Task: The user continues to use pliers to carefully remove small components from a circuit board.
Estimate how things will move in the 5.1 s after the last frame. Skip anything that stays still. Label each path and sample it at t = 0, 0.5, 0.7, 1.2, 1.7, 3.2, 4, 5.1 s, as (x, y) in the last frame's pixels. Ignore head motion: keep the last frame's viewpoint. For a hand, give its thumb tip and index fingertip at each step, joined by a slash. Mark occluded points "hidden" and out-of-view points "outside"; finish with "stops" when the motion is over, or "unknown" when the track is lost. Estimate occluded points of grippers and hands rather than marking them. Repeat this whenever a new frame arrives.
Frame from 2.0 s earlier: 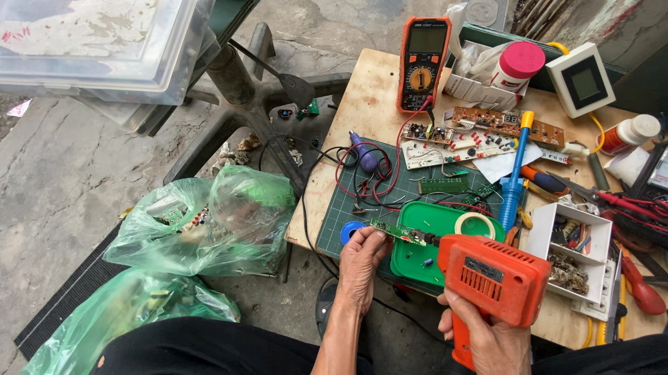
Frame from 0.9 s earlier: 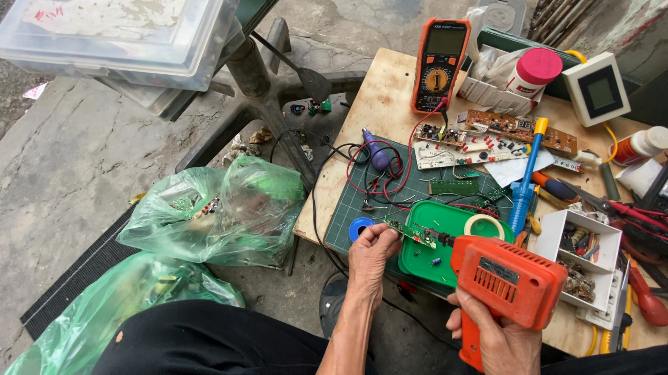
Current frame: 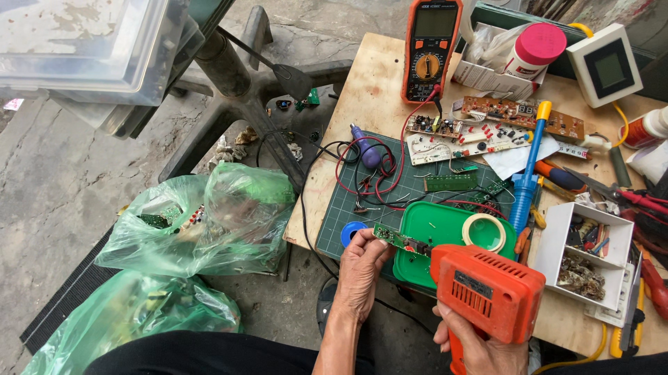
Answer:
left hand: (385, 239)/(380, 237) (385, 238)/(381, 237) (385, 240)/(380, 238) (386, 240)/(381, 237) (385, 238)/(382, 233) (385, 237)/(382, 232) (384, 236)/(383, 219) (385, 235)/(383, 219)
right hand: (446, 305)/(458, 270) (440, 306)/(444, 298) (439, 307)/(442, 287) (436, 307)/(437, 284) (438, 305)/(445, 283) (444, 306)/(437, 306) (443, 303)/(476, 257) (435, 305)/(455, 265)

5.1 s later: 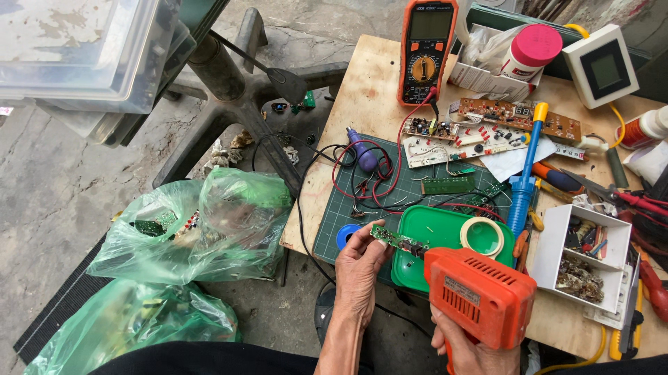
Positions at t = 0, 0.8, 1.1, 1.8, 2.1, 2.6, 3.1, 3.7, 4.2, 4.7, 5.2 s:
right hand: (434, 311)/(454, 269) (434, 311)/(470, 266) (433, 312)/(455, 275) (440, 298)/(435, 320) (437, 304)/(440, 303) (434, 308)/(449, 270) (435, 310)/(450, 266) (435, 312)/(447, 274) (440, 307)/(437, 322) (435, 309)/(465, 273) (436, 312)/(480, 268)

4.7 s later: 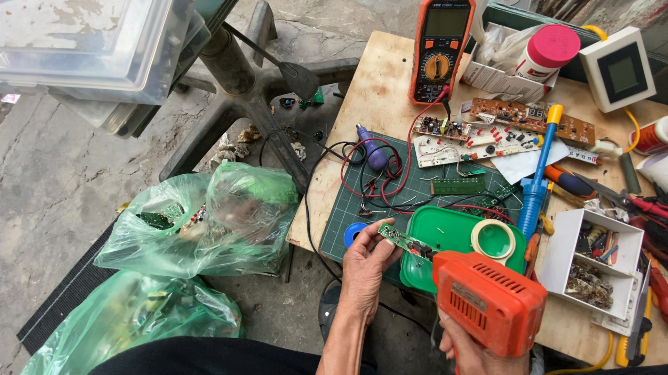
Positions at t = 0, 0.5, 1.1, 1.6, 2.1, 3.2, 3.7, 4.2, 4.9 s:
orange soldering gun: (484, 303) (482, 302) (482, 300) (491, 302) outside (640, 290) (629, 288) (652, 297) (652, 297)
small narrow green circuit board: (404, 241) (404, 240) (404, 240) (406, 241) (384, 232) (399, 223) (412, 232) (441, 243) (475, 185)
left hand: (391, 237)/(392, 221) (391, 238)/(392, 221) (392, 238)/(392, 220) (393, 237)/(393, 220) (371, 232)/(367, 212) (383, 228)/(377, 211) (396, 236)/(387, 216) (419, 240)/(409, 216) (453, 179)/(436, 157)
right hand: (442, 309)/(473, 273) (442, 312)/(487, 269) (439, 310)/(442, 287) (446, 310)/(491, 268) outside (607, 308)/(644, 309) (600, 308)/(632, 298) outside (529, 225)/(542, 233)

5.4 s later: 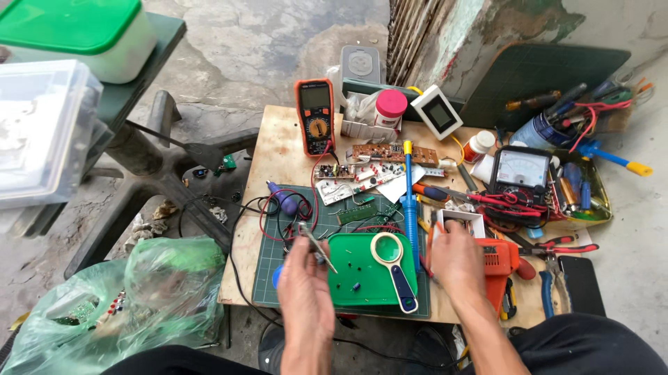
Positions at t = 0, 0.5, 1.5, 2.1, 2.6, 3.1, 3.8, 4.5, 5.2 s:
small narrow green circuit board: (318, 248) (339, 268) (367, 261) (352, 262) stops
orange-handled cutting pliers: (429, 255) (466, 225) (411, 296) (403, 309) (403, 310) (401, 308) (396, 307) stops
left hand: (303, 240)/(303, 239) (328, 254)/(335, 243) (367, 267)/(368, 246) (348, 252)/(350, 269) (349, 254)/(344, 276) (350, 255)/(343, 277) (344, 266)/(351, 246) (350, 265)/(349, 259) (349, 267)/(348, 257)
right hand: (441, 236)/(438, 230) (457, 240)/(445, 256) (409, 283)/(392, 300) (402, 295)/(390, 316) (402, 295)/(391, 318) (403, 297)/(392, 318) (388, 305)/(392, 335) (394, 300)/(384, 314) (391, 299)/(389, 322)

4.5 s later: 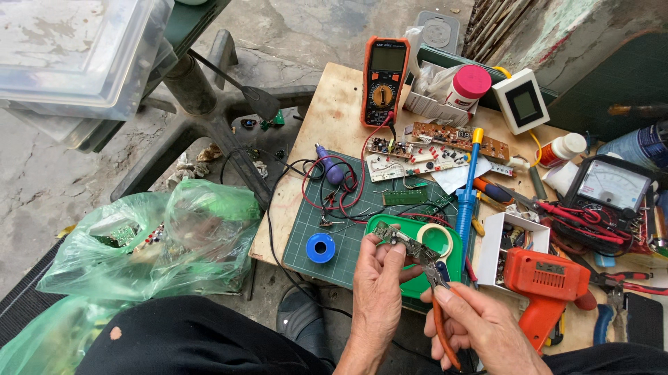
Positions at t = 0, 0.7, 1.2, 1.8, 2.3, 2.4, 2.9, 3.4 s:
small narrow green circuit board: (406, 242) (404, 244) (411, 237) (408, 238) (383, 234) (377, 236) (387, 236) (390, 236)
orange-handled cutting pliers: (440, 299) (442, 296) (448, 291) (451, 287) (407, 291) (393, 296) (483, 290) (451, 269)
left hand: (399, 245)/(398, 238) (398, 246)/(397, 236) (410, 241)/(419, 238) (402, 237)/(409, 230) (367, 235)/(385, 236) (364, 235)/(379, 235) (377, 237)/(388, 226) (387, 239)/(391, 226)
right hand: (439, 293)/(422, 304) (436, 291)/(428, 314) (456, 286)/(438, 304) (447, 285)/(443, 300) (403, 304)/(404, 283) (391, 316)/(397, 283) (466, 300)/(453, 288) (443, 284)/(439, 254)

